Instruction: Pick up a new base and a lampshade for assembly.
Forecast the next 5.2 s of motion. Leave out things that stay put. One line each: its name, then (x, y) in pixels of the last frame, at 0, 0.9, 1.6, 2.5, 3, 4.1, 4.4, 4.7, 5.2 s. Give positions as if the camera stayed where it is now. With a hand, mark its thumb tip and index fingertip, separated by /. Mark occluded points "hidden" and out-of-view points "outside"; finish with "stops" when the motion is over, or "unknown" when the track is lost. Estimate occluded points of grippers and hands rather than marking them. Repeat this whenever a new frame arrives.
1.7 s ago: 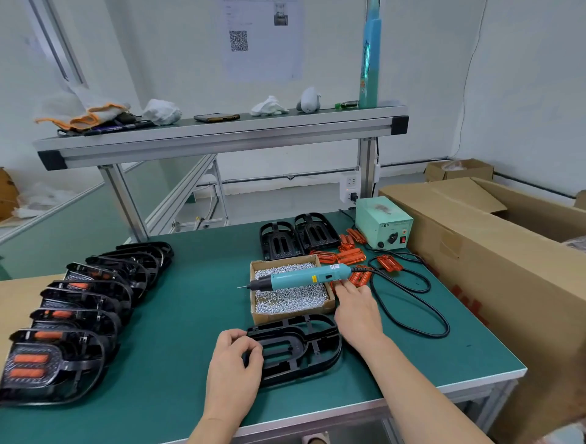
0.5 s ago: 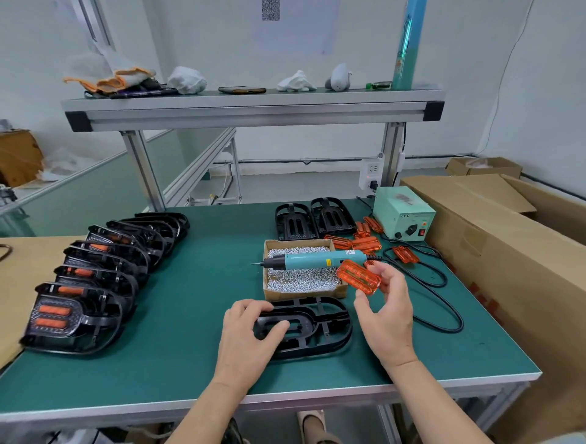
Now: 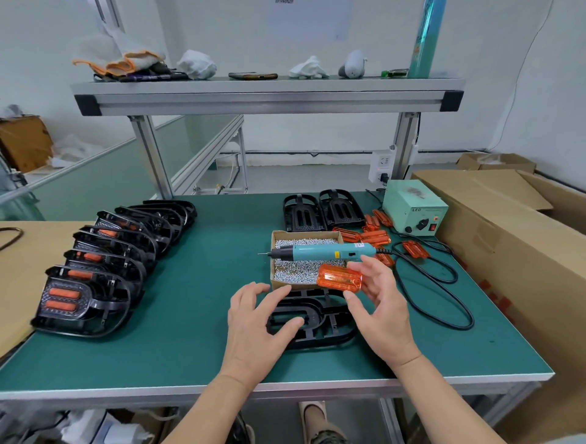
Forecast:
orange lampshade: (340, 278) (317, 302) (313, 302) (309, 301) (284, 312) (292, 315) (293, 316) (295, 314) (299, 312)
teal electric screwdriver: (323, 252) (323, 252) (323, 252) (323, 252) (323, 252) (323, 252) (323, 252) (323, 252) (342, 235)
left hand: (298, 316)/(289, 288) (301, 318)/(294, 292) (299, 313)/(292, 292) (271, 305)/(281, 286) (250, 305)/(261, 298) (297, 316)/(297, 325) (300, 318)/(303, 326) (301, 320)/(306, 324) (301, 327)/(310, 312)
right hand: (346, 294)/(359, 258) (332, 310)/(332, 269) (327, 314)/(331, 271) (323, 312)/(324, 295) (294, 316)/(295, 301) (298, 301)/(297, 304) (320, 255)/(324, 262) (320, 237)/(317, 248) (344, 218)/(339, 229)

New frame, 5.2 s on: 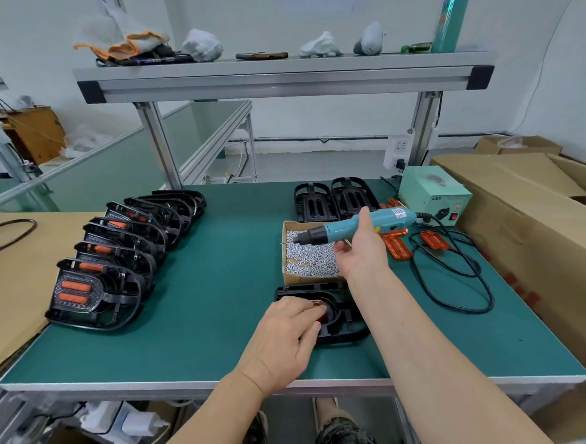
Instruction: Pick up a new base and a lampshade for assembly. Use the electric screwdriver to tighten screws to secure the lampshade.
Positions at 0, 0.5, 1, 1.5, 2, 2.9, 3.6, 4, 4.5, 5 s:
teal electric screwdriver: (357, 226) (397, 236) (406, 238) (401, 239) (401, 239) (420, 232) (419, 249) (416, 249) (413, 255) (417, 246)
small silver screw: hidden hidden hidden hidden hidden (314, 291) (321, 314) (320, 318) (320, 322) (319, 315)
left hand: (315, 322)/(324, 307) (319, 319)/(327, 310) (315, 307)/(319, 294) (321, 266)/(325, 263) (311, 258)/(312, 264) (312, 297)/(313, 290) (321, 320)/(319, 322) (320, 323)/(317, 326) (319, 325)/(313, 331) (318, 317)/(312, 284)
right hand: (360, 208)/(354, 220) (403, 208)/(388, 216) (422, 218)/(403, 222) (410, 217)/(396, 225) (398, 216)/(393, 222) (393, 204)/(404, 210) (385, 221)/(395, 230) (382, 223)/(390, 233) (377, 227)/(388, 237) (387, 221)/(395, 232)

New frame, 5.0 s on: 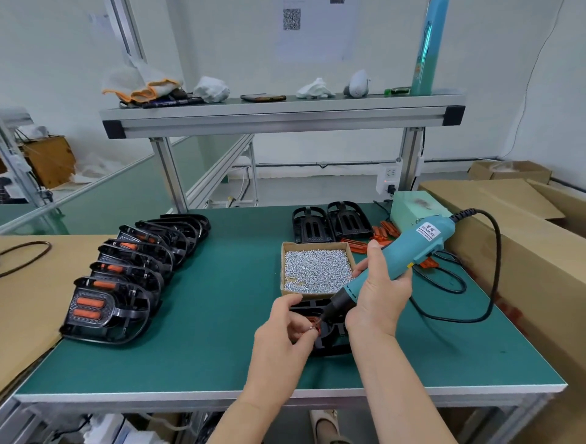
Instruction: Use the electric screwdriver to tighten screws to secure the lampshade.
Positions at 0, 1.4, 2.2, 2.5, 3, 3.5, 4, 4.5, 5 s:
teal electric screwdriver: (394, 261) (356, 245) (352, 246) (351, 245) (340, 244) (341, 241) (327, 243) (397, 255) (389, 271)
left hand: (312, 330)/(306, 298) (304, 327)/(309, 328) (304, 327)/(309, 329) (303, 327)/(308, 329) (304, 327)/(309, 329) (304, 326)/(309, 329) (304, 327)/(307, 328) (304, 327)/(310, 328) (316, 339)/(315, 322)
right hand: (372, 241)/(380, 250) (333, 235)/(342, 241) (329, 235)/(337, 238) (327, 234)/(335, 238) (318, 238)/(327, 242) (317, 239)/(326, 241) (304, 245)/(314, 249) (402, 234)/(392, 241) (392, 255)/(383, 259)

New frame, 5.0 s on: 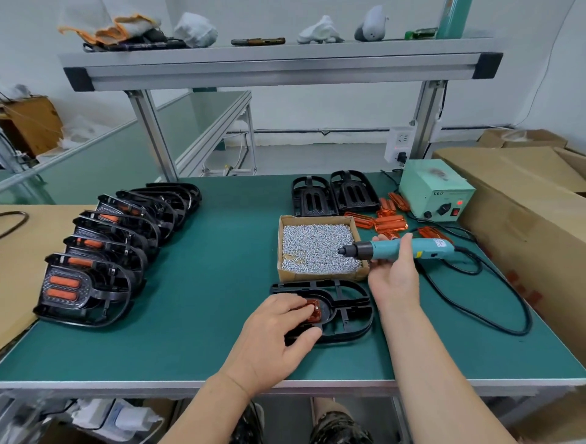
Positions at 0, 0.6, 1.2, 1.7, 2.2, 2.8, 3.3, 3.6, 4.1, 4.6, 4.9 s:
teal electric screwdriver: (398, 249) (396, 249) (396, 248) (398, 249) (399, 244) (397, 237) (395, 246) (389, 252) (389, 255) (383, 251) (382, 233)
small silver screw: hidden hidden hidden hidden (295, 282) (306, 296) (301, 295) (297, 293) (295, 299) (290, 299) (291, 302)
left hand: (317, 325)/(315, 305) (296, 248)/(304, 250) (305, 253)/(305, 259) (282, 247)/(294, 241) (294, 289)/(295, 281) (304, 303)/(304, 295) (301, 300)/(298, 277) (298, 298)/(292, 274) (293, 301)/(301, 274) (292, 299)/(294, 263) (292, 311)/(279, 265)
right hand: (403, 232)/(392, 236) (401, 232)/(389, 236) (400, 232)/(388, 235) (400, 232)/(391, 236) (391, 218)/(396, 220) (377, 211)/(385, 218) (384, 217)/(386, 226) (380, 224)/(383, 230) (378, 230)/(380, 236) (372, 226)/(376, 233) (363, 215)/(369, 225)

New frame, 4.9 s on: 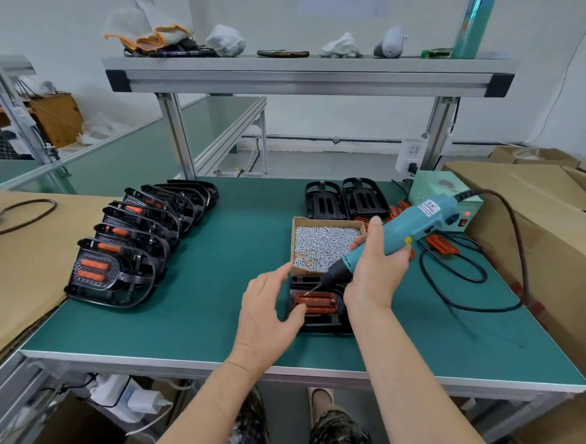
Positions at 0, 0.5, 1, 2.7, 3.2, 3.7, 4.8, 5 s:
black plastic tail light base: (333, 305) (335, 306) (334, 305) (333, 305) (333, 304) (332, 305) (322, 276) (320, 246)
orange lampshade: (316, 303) (316, 303) (316, 303) (316, 303) (316, 303) (316, 303) (301, 279) (299, 238)
teal electric screwdriver: (392, 236) (343, 215) (331, 213) (370, 210) (350, 237) stops
left hand: (304, 304)/(294, 261) (318, 318)/(297, 277) (319, 319)/(299, 276) (320, 320)/(299, 276) (319, 318)/(297, 275) (317, 318)/(297, 275) (261, 273)/(273, 267) (266, 284)/(266, 268)
right hand: (375, 218)/(380, 228) (319, 207)/(326, 212) (305, 210)/(314, 215) (365, 190)/(363, 202) (343, 230)/(344, 232) (358, 250)/(355, 248) (365, 297)/(361, 279) (357, 277)/(350, 273)

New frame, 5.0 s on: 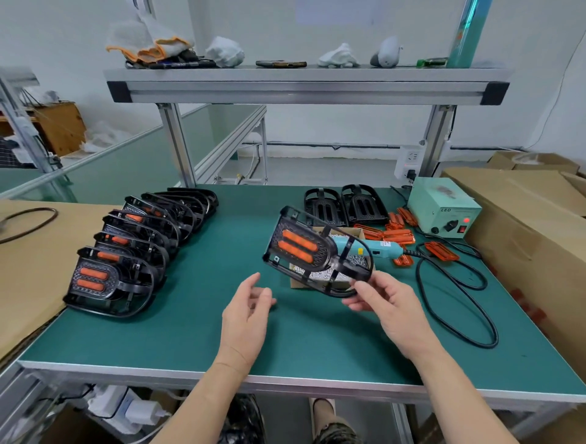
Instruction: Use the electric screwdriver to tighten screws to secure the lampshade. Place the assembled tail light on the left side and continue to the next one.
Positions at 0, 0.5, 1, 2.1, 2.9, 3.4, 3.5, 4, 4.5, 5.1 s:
black plastic tail light base: (318, 254) (286, 259) (250, 223) (246, 211) stops
orange lampshade: (298, 246) (269, 254) (234, 221) (234, 208) stops
black plastic tail light base: (325, 206) (325, 206) (325, 206) (325, 206) (326, 205) (323, 178) (323, 173) (328, 212) (313, 274) (347, 314)
left hand: (264, 292)/(264, 276) (274, 300)/(280, 304) (240, 246)/(247, 251) (249, 214)/(252, 213) (305, 212)/(299, 217) (297, 192)/(299, 198) (297, 190)/(298, 196) (295, 226)/(292, 233) (286, 275)/(284, 265) (326, 341)/(331, 328)
right hand: (356, 285)/(349, 281) (325, 282)/(317, 285) (304, 286)/(302, 294) (317, 283)/(303, 282) (318, 283)/(305, 287) (318, 282)/(305, 286) (318, 281)/(305, 286) (324, 279)/(310, 283) (335, 271)/(322, 275) (399, 274)/(368, 282)

